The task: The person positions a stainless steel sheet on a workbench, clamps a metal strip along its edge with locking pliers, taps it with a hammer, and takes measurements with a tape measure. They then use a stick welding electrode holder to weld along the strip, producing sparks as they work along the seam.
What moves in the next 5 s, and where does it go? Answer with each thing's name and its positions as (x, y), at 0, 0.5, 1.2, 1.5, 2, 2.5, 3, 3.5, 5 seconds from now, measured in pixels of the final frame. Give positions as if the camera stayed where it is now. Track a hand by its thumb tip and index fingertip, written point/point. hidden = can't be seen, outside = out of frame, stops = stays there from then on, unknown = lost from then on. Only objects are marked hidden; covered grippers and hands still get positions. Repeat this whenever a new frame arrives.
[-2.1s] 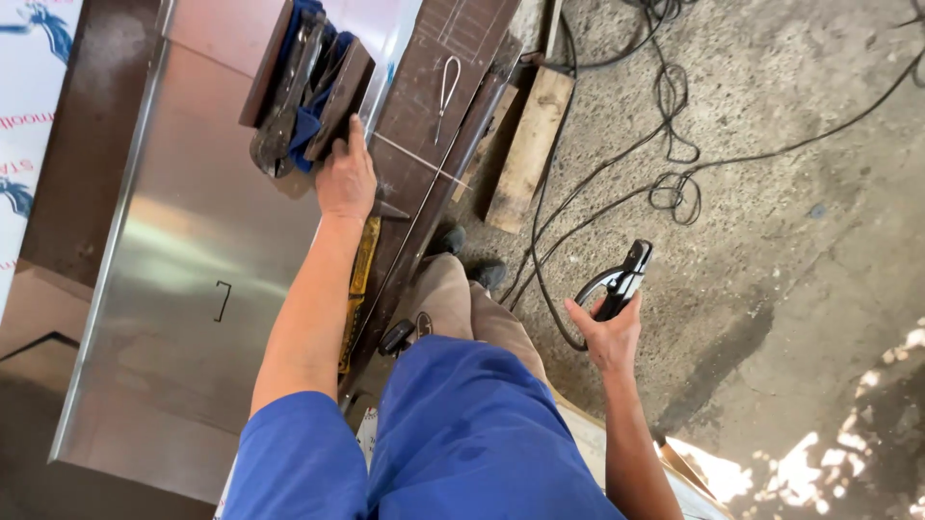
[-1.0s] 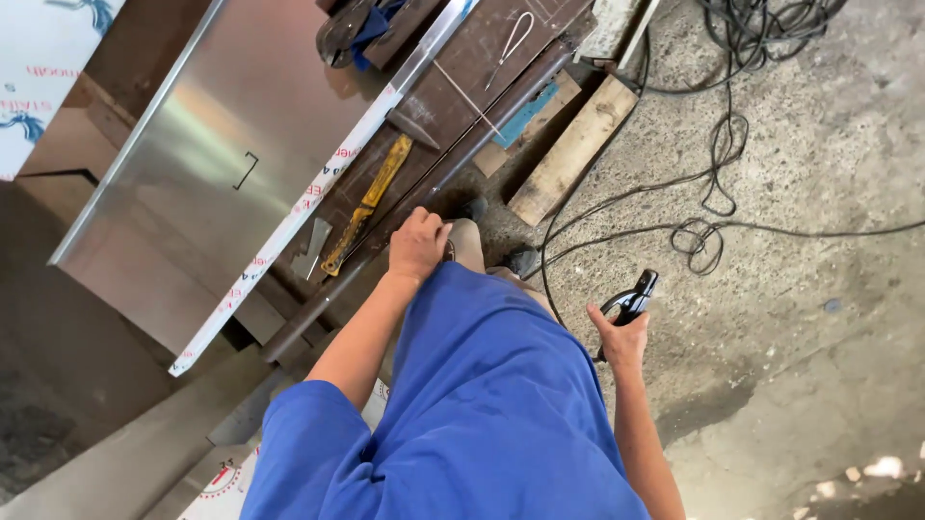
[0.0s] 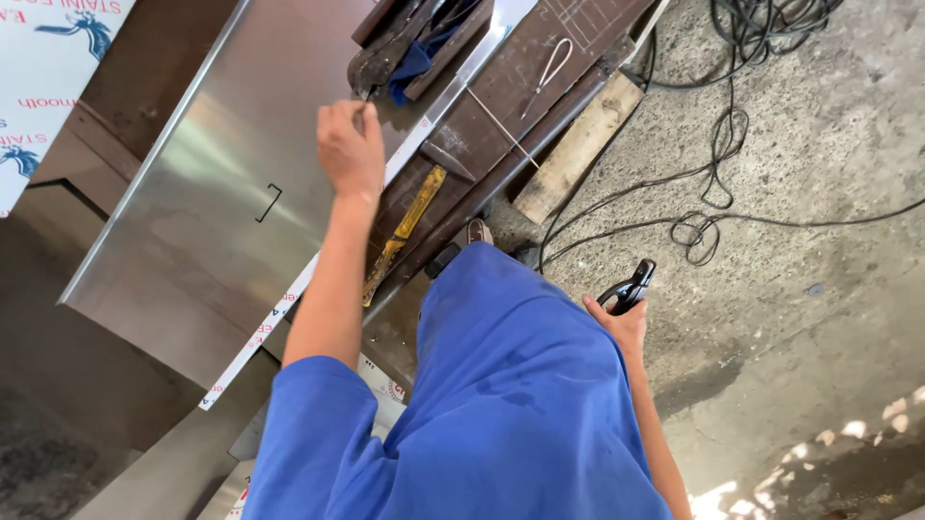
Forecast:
black welding electrode holder: (632, 289) (631, 266) (593, 216) (563, 228) (528, 272) (569, 283) (586, 281) (623, 278) (646, 268)
rusty locking pliers: (390, 46) (405, 39) (500, 185) (509, 210) (500, 226) (503, 214) (484, 191) (454, 163) (497, 171)
thin welding rod: (503, 129) (503, 129) (503, 129) (503, 129) (503, 129) (503, 129) (503, 129) (503, 129) (529, 140)
left hand: (372, 110)/(365, 113) (369, 69)/(367, 81) (496, 109)/(490, 131) (465, 127)/(490, 145) (513, 239)/(517, 231) (526, 238)/(529, 229) (482, 235)/(503, 218) (470, 182)/(465, 185) (489, 207)/(482, 187)
right hand: (587, 300)/(623, 304) (585, 279)/(623, 279) (591, 280)/(561, 190) (587, 290)/(539, 250) (523, 328)/(512, 246) (563, 339)/(551, 293) (574, 329)/(560, 272) (602, 324)/(595, 280) (606, 290)/(633, 254)

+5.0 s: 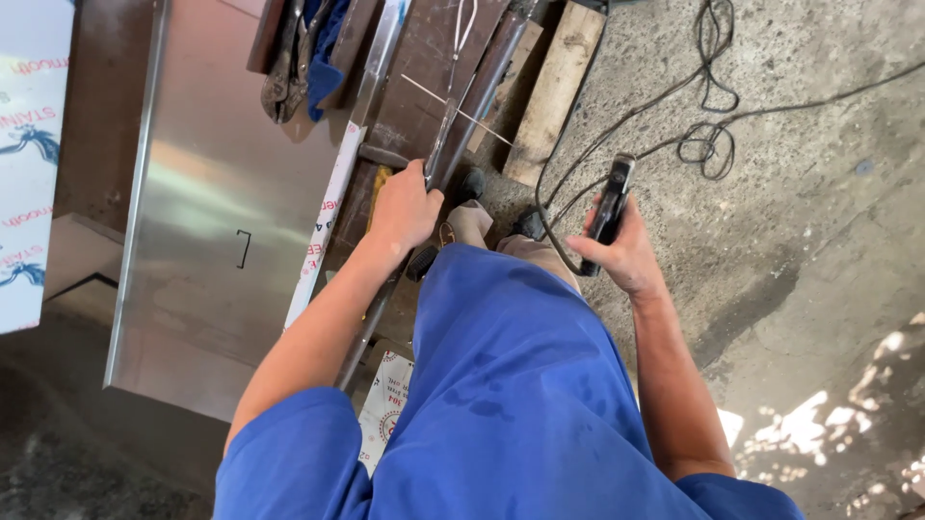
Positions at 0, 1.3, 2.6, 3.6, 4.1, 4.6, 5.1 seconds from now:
black welding electrode holder: (610, 207) (598, 210) (591, 207) (576, 191) (593, 152) (570, 97) (577, 97)
rusty locking pliers: (437, 152) (537, 133) (533, 147) (472, 158) (368, 212) stops
thin welding rod: (457, 110) (564, 73) (559, 89) (530, 76) (574, 56) (540, 22) (543, 28)
left hand: (433, 192)/(424, 173) (503, 200)/(495, 138) (496, 212)/(491, 154) (439, 215)/(434, 171) (358, 239)/(352, 229) (361, 235)/(346, 218) (360, 235)/(344, 216)
right hand: (573, 242)/(595, 195) (628, 193)/(582, 204) (622, 189)/(573, 199) (590, 170)/(567, 174) (553, 153)/(585, 158) (527, 115)/(583, 108) (533, 118)/(589, 109)

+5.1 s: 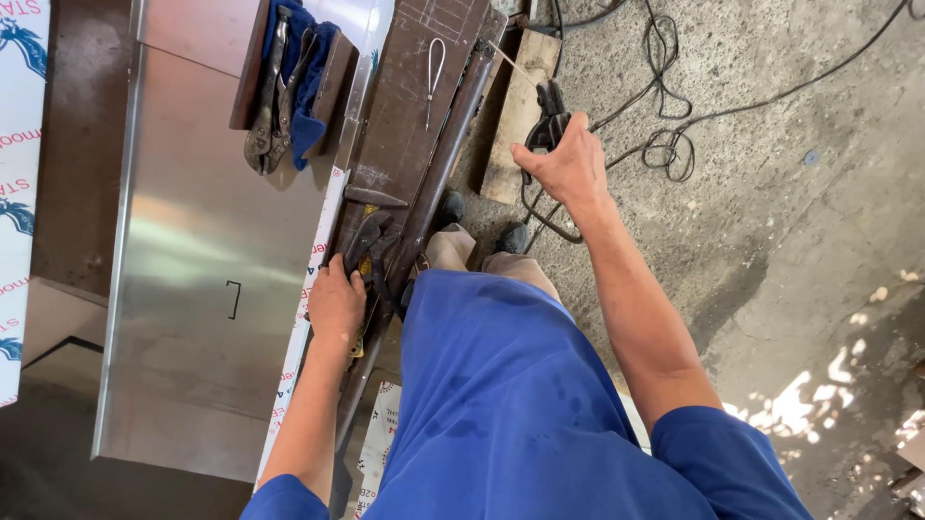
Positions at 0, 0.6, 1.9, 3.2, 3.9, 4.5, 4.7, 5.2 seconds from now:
black welding electrode holder: (554, 127) (556, 116) (562, 123) (607, 212) (595, 238) (600, 252) stops
rusty locking pliers: (361, 248) (368, 252) (370, 246) (370, 245) (488, 142) (506, 109) (500, 106) (498, 105)
thin welding rod: (515, 66) (517, 69) (518, 66) (537, 63) stops
left hand: (355, 272)/(337, 256) (360, 273)/(344, 261) (403, 283)/(331, 254) (394, 290)/(341, 259) (482, 146)/(497, 157) (504, 104)/(518, 120) (500, 103)/(513, 119) (500, 98)/(515, 116)
right hand: (515, 149)/(566, 137) (520, 138)/(571, 125) (527, 144)/(572, 132) (597, 190)/(604, 184) (579, 223)/(587, 207) (586, 234)/(595, 222) stops

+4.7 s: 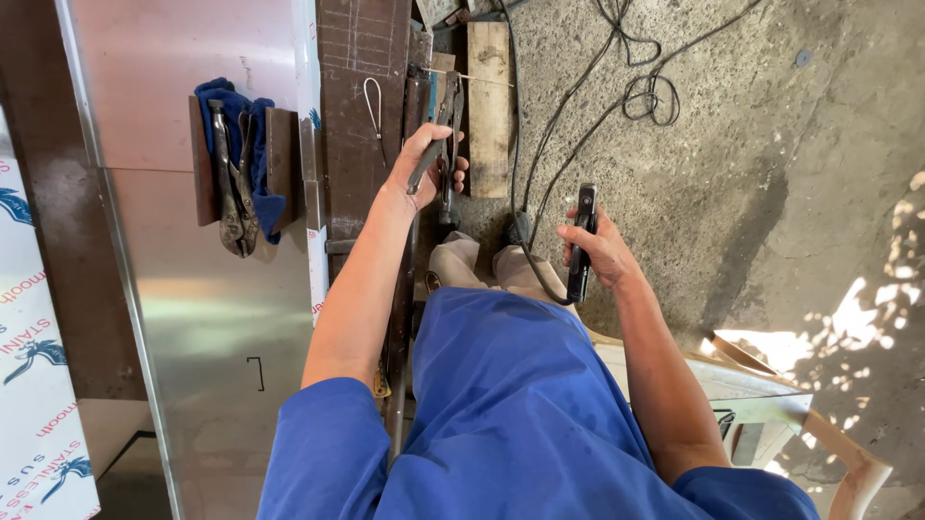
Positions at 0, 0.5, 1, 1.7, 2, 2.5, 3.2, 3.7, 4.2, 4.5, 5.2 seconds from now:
black welding electrode holder: (582, 241) (582, 239) (581, 234) (595, 206) (608, 215) (618, 224) (610, 222) (597, 221) (593, 203) (589, 204) (554, 199)
rusty locking pliers: (444, 130) (443, 128) (474, 122) (484, 148) (526, 186) (559, 204) (542, 207) (515, 216) (463, 238) (350, 272) (360, 287)
thin welding rod: (468, 77) (468, 72) (503, 85) (505, 85) (563, 132) (593, 145) (576, 155) (543, 143) (554, 120) (553, 105) (516, 104)
left hand: (441, 129)/(461, 137) (440, 123)/(463, 133) (470, 133)/(471, 120) (500, 200)/(473, 152) (543, 247)/(515, 189) (571, 264)/(546, 206) (559, 267)/(530, 209) (491, 286)/(505, 209) (455, 293)/(454, 240) (389, 314)/(346, 295) (383, 321)/(358, 319)
right hand: (562, 231)/(570, 214) (562, 228)/(571, 211) (560, 227)/(570, 205) (614, 185)/(593, 173) (614, 205)/(593, 192) (622, 217)/(601, 201) (618, 217)/(599, 190) (599, 216)/(583, 190) (595, 194)/(581, 177) (596, 190)/(578, 181) (556, 185)/(541, 178)

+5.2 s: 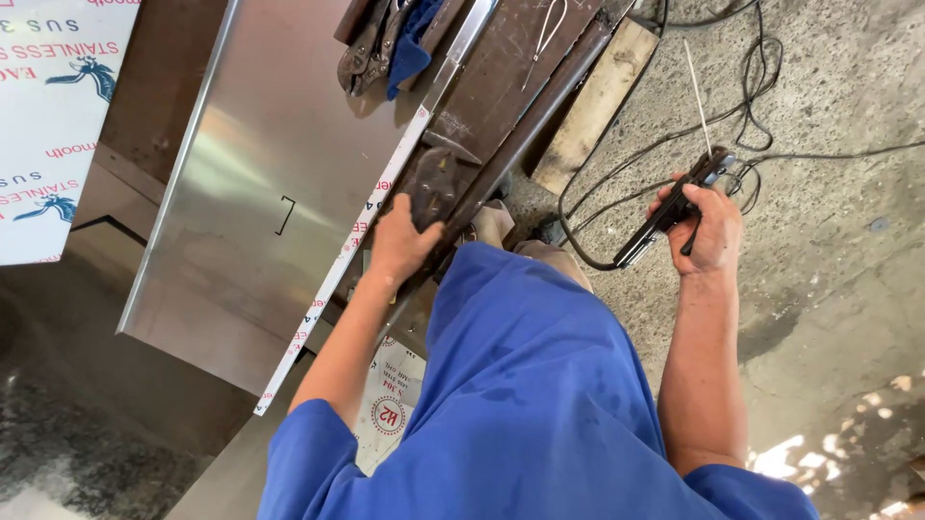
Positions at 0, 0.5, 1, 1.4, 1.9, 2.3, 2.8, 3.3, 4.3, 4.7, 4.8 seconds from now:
black welding electrode holder: (679, 202) (652, 195) (681, 194) (663, 122) (667, 130) (661, 121) (663, 126) (664, 142) (619, 269) (613, 276) (612, 276)
rusty locking pliers: (431, 188) (403, 210) stops
thin welding rod: (698, 95) (658, 88) (716, 71) (654, 38) (655, 57) (647, 38) (649, 48) (656, 53) (627, 181) (616, 193) (615, 194)
left hand: (444, 228)/(420, 214) (496, 210)/(477, 186) (638, 254)/(619, 263) (540, 239)/(526, 225) (518, 247)/(507, 230) (518, 247)/(505, 230) (513, 247)/(499, 228) (460, 150)/(445, 137) (441, 134)/(440, 126) (445, 127)/(441, 118) (445, 121)/(439, 114)
right hand: (692, 190)/(677, 177) (666, 180)/(655, 168) (672, 194)/(677, 176) (615, 136)/(654, 135) (620, 139)/(654, 141) (618, 128)/(649, 132) (619, 134)/(646, 137) (620, 146)/(650, 149) (584, 275)/(611, 262) (577, 288)/(603, 275) (575, 287)/(601, 271)

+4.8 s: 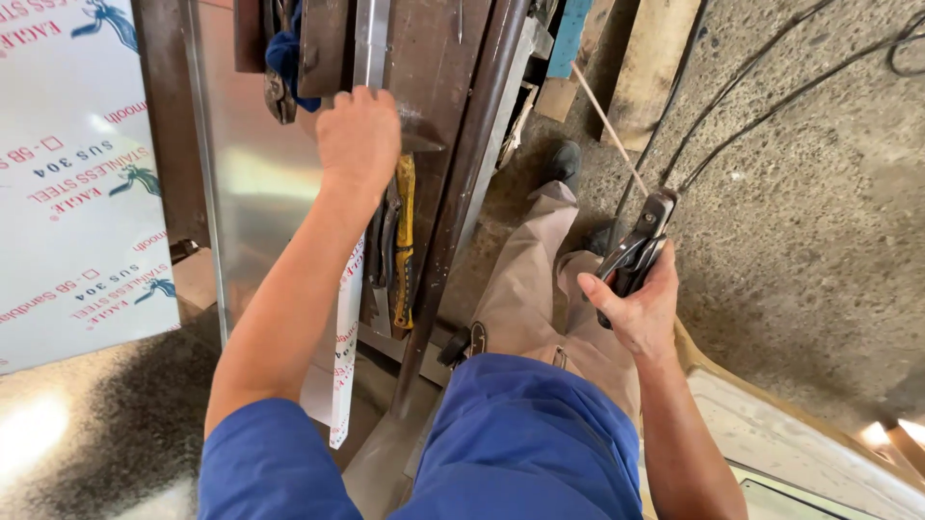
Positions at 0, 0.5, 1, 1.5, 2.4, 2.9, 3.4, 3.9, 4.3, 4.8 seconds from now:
black welding electrode holder: (640, 248) (613, 209) (582, 184) (551, 164) (522, 157) (527, 187) (518, 200) (528, 183) (533, 176) (505, 197)
thin welding rod: (610, 129) (573, 94) (530, 81) (493, 69) (452, 72) (466, 95) (466, 103) (479, 81) (489, 75) (458, 107)
left hand: (383, 113)/(377, 108) (388, 40)/outside (356, 89)/(324, 71) (380, 108)/(367, 131) (367, 83)/(370, 108) (357, 77)/(342, 44) (359, 70)/(350, 25) (391, 76)/(358, 46) (391, 101)/(370, 72) (391, 100)/(371, 72)
right hand: (580, 277)/(626, 244) (558, 252)/(603, 213) (527, 225)/(574, 189) (496, 210)/(544, 171) (475, 208)/(518, 170) (479, 228)/(520, 199) (469, 239)/(513, 214) (475, 225)/(521, 195) (483, 218)/(527, 185) (461, 239)/(502, 211)

